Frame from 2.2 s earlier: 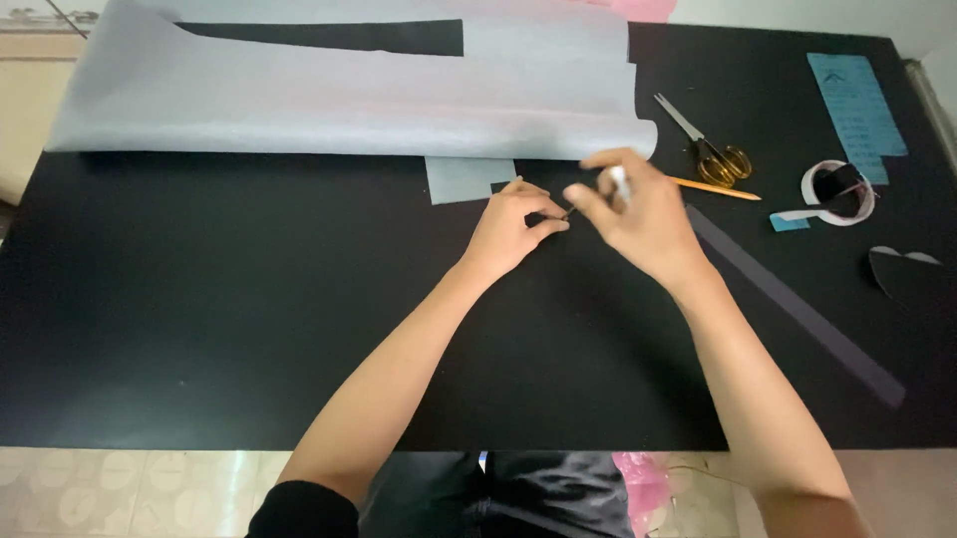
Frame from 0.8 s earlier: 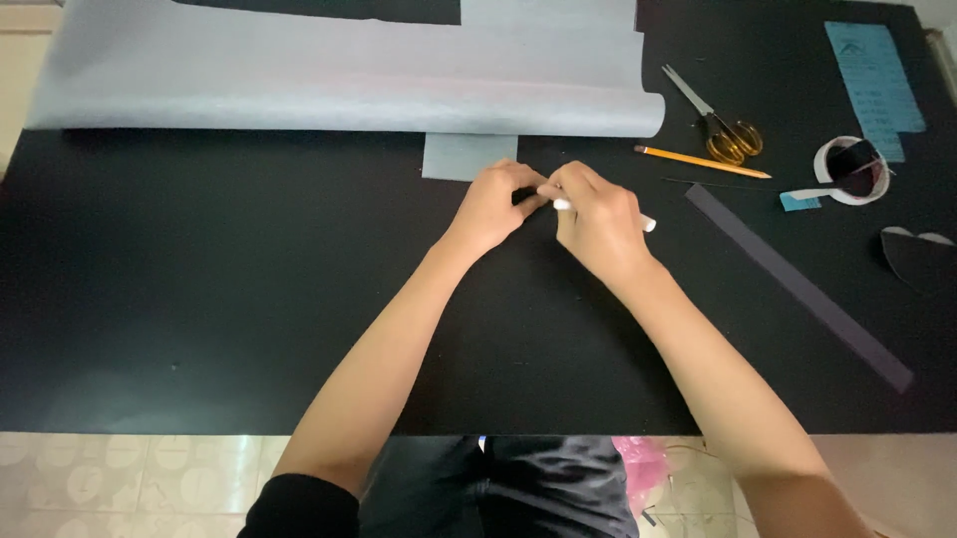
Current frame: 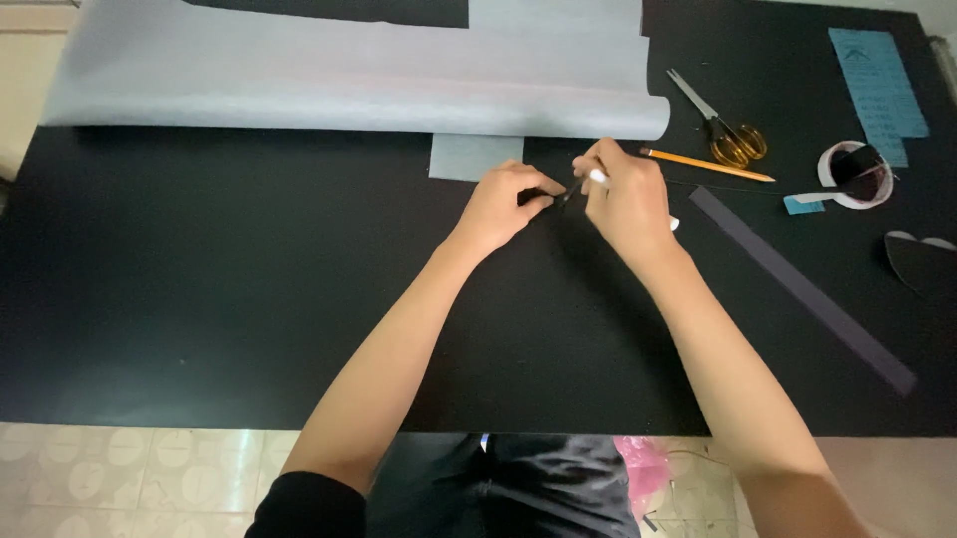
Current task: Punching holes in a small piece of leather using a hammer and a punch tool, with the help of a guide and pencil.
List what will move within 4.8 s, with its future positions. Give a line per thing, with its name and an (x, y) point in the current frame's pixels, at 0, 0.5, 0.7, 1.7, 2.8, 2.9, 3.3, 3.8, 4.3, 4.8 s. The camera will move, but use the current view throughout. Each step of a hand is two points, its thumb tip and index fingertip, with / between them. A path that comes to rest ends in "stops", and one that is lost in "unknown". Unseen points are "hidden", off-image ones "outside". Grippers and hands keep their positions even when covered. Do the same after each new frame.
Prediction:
small white hammer: (606, 181) (601, 181) (582, 203) (660, 173) (658, 130) (654, 126) (669, 121) (669, 144) (678, 134) (611, 128)
thin metal punch: (573, 188) (574, 187) (575, 188) (585, 192) hidden hidden (568, 185) (558, 168) (548, 149) (548, 148)
small black leather piece: hidden hidden hidden hidden hidden hidden hidden (493, 181) (481, 146) (479, 144)
left hand: (552, 198)/(562, 193) (553, 199)/(562, 194) (554, 200)/(560, 192) (553, 203)/(565, 190) (556, 203)/(560, 204) (555, 203)/(558, 206) (555, 202)/(562, 205) (579, 200)/(571, 196) (547, 178)/(551, 170) (546, 177)/(549, 172)
right hand: (581, 161)/(580, 173) (582, 164)/(577, 170) (571, 185)/(566, 193) (605, 178)/(607, 177) (584, 178)/(594, 190) (582, 177)/(590, 190) (593, 169)/(608, 176) (587, 192)/(592, 187) (767, 44)/(682, 130) (655, 155)/(633, 154)

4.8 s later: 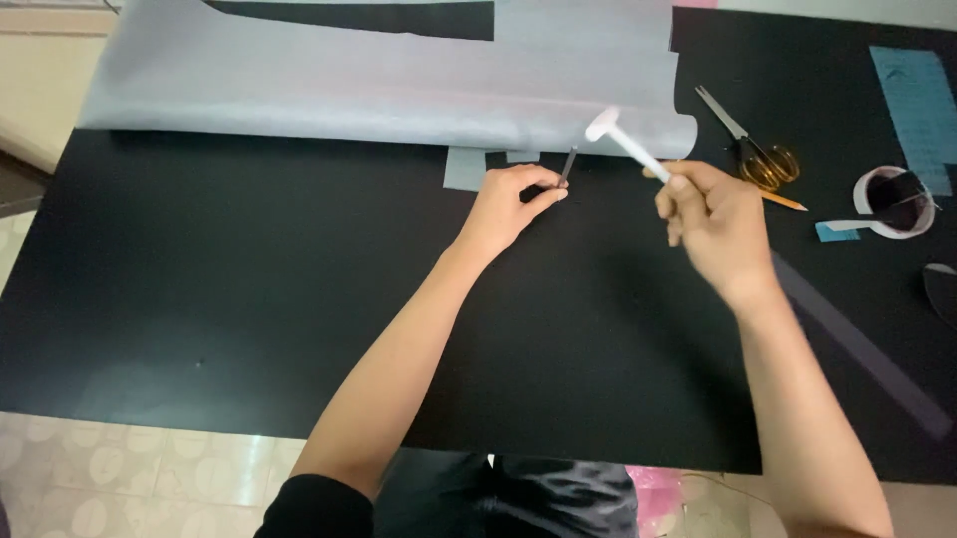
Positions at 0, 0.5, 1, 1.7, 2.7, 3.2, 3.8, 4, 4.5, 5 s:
small white hammer: (634, 149) (664, 136) (625, 153) (613, 177) (617, 188) (652, 162) (665, 152) (662, 163) (634, 164) (616, 178)
right hand: (679, 179)/(656, 176) (671, 193)/(657, 180) (645, 204)/(639, 199) (627, 229)/(633, 234) (629, 221)/(625, 218) (657, 215)/(649, 210) (661, 213)/(647, 212) (669, 210)/(656, 206) (649, 220)/(635, 222) (626, 226)/(627, 222)

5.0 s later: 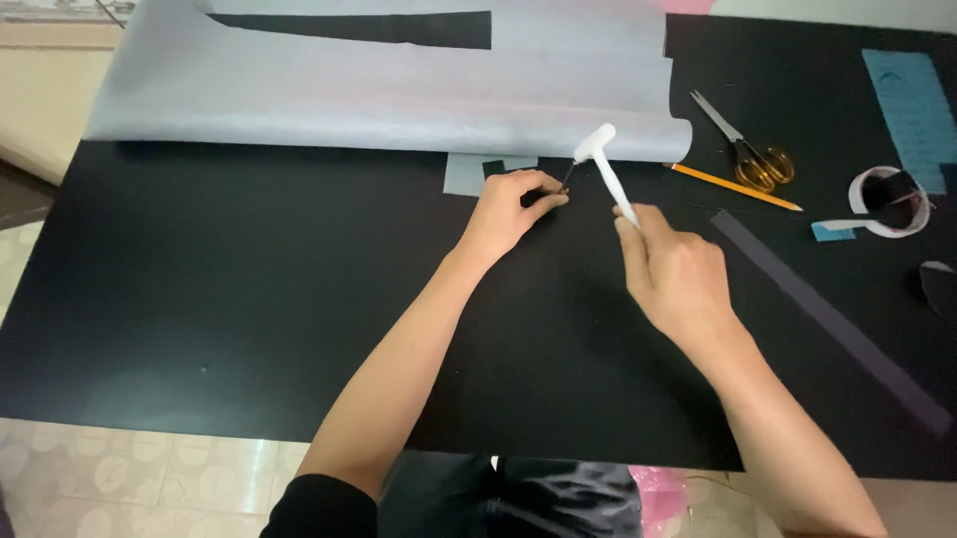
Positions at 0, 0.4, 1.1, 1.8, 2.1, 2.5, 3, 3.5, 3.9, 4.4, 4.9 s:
small white hammer: (613, 179) (619, 187) (575, 234) (660, 173) (622, 216) (584, 215) (585, 207) (568, 222) (584, 207) (600, 194) (672, 136)
thin metal punch: (570, 175) (576, 208) (594, 208) (611, 208) (606, 205) (598, 201) (605, 191) (590, 200) (603, 193) (607, 186) (574, 176)
left hand: (565, 197)/(568, 192) (590, 219)/(589, 212) (571, 240)/(583, 207) (562, 227)/(595, 179) (562, 228)/(588, 183) (566, 232)/(587, 206) (566, 233)/(582, 206) (564, 233)/(583, 206) (564, 231)/(580, 203) (579, 221)/(586, 202) (568, 201)/(564, 199)
right hand: (623, 226)/(624, 222) (602, 204)/(613, 197) (600, 223)/(583, 219) (633, 190)/(630, 197) (613, 214)/(612, 205) (600, 212)/(599, 202) (599, 205)/(603, 199) (595, 220)/(594, 207) (600, 208)/(600, 197) (599, 193)/(595, 196) (644, 155)/(652, 167)

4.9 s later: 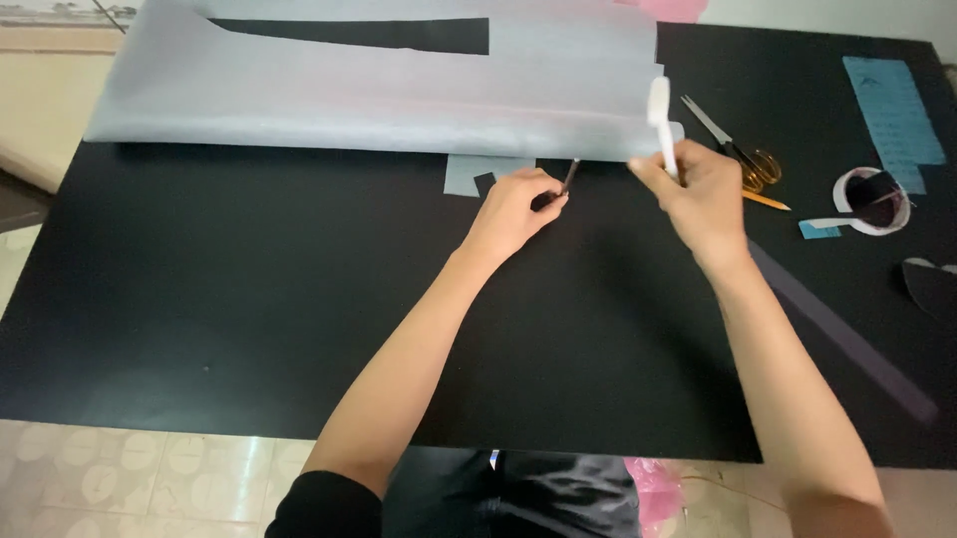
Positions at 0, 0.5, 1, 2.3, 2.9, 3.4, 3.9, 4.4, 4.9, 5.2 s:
small white hammer: (665, 138) (663, 155) (622, 193) (661, 150) (669, 149) (612, 185) (694, 148) (637, 175) (626, 180) (638, 175)
small black leather piece: (486, 182) (496, 166) stops
right hand: (638, 155)/(646, 167) (674, 187)/(669, 168) (640, 220)/(633, 215) (675, 207)/(663, 219) (682, 213)/(667, 216) (634, 234)/(645, 237) (687, 210)/(673, 236) (666, 215)/(658, 246) (645, 224)/(654, 250) (656, 218)/(661, 248)

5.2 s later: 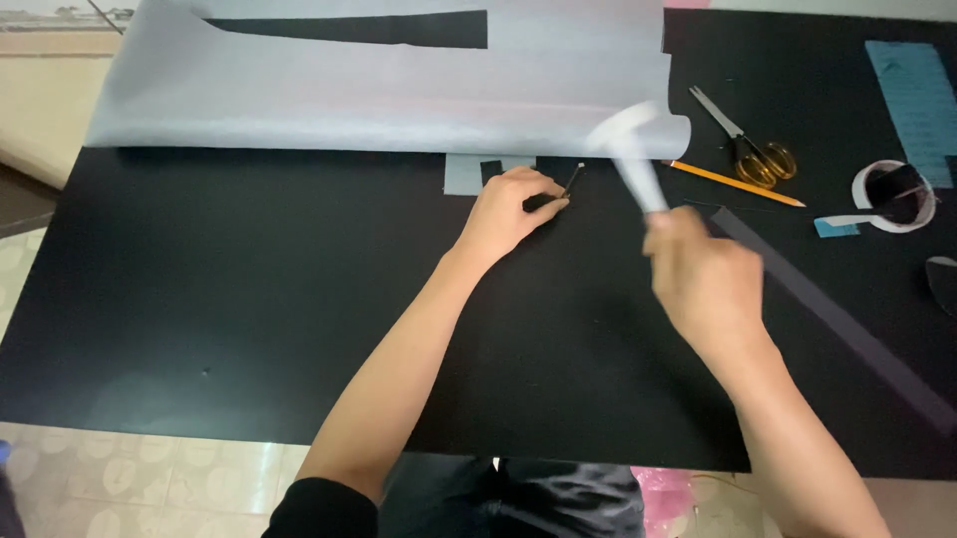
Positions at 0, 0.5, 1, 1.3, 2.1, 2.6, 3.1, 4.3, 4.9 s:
small white hammer: (640, 175) (683, 153) (673, 174) (624, 207) (642, 185) (663, 190) (598, 234) (594, 221) (652, 144)
thin metal punch: (574, 178) (573, 178) (583, 184) (603, 221) (610, 225) (616, 223) (603, 218) (608, 210) (564, 176)
small black leather piece: (492, 170) (492, 170) (491, 194) (510, 220) (506, 219) (505, 218) (506, 217) (510, 222) (480, 191)
small gray rectangular sheet: (476, 172) (476, 172) (489, 177) (509, 203) (510, 199) (510, 199) (510, 199) (510, 199) (481, 172)
left hand: (566, 203)/(567, 197) (564, 201)/(566, 197) (581, 213)/(579, 205) (602, 242)/(604, 235) (581, 235)/(595, 229) (580, 232)/(593, 230) (580, 236)/(597, 232) (604, 238)/(604, 219) (566, 203)/(564, 204)
right hand: (659, 220)/(664, 250) (703, 212)/(676, 238) (667, 208)/(659, 202) (613, 214)/(613, 216) (629, 201)/(629, 210) (639, 196)/(639, 205) (605, 223)/(606, 218) (597, 216)/(603, 218) (661, 176)/(647, 174)

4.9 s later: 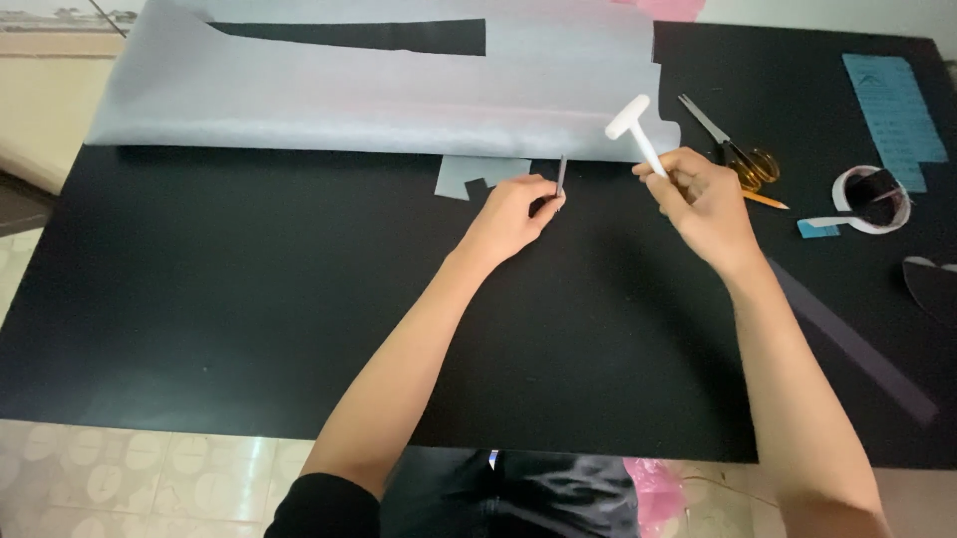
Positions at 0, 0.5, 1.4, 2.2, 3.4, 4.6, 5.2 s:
small white hammer: (644, 145) (641, 138) (611, 182) (612, 190) (612, 189) (596, 220) (595, 226)
left hand: (562, 202)/(560, 203) (564, 203)/(560, 206) (562, 203)/(563, 199) (562, 206)/(564, 200) (563, 204)/(563, 199) (560, 209)/(558, 202) (593, 234)/(588, 221)
right hand: (653, 176)/(640, 173) (666, 160)/(641, 159) (634, 221)/(636, 213) (631, 229)/(631, 225) (627, 222)/(631, 222) (621, 241)/(616, 240) (578, 228)/(590, 209)

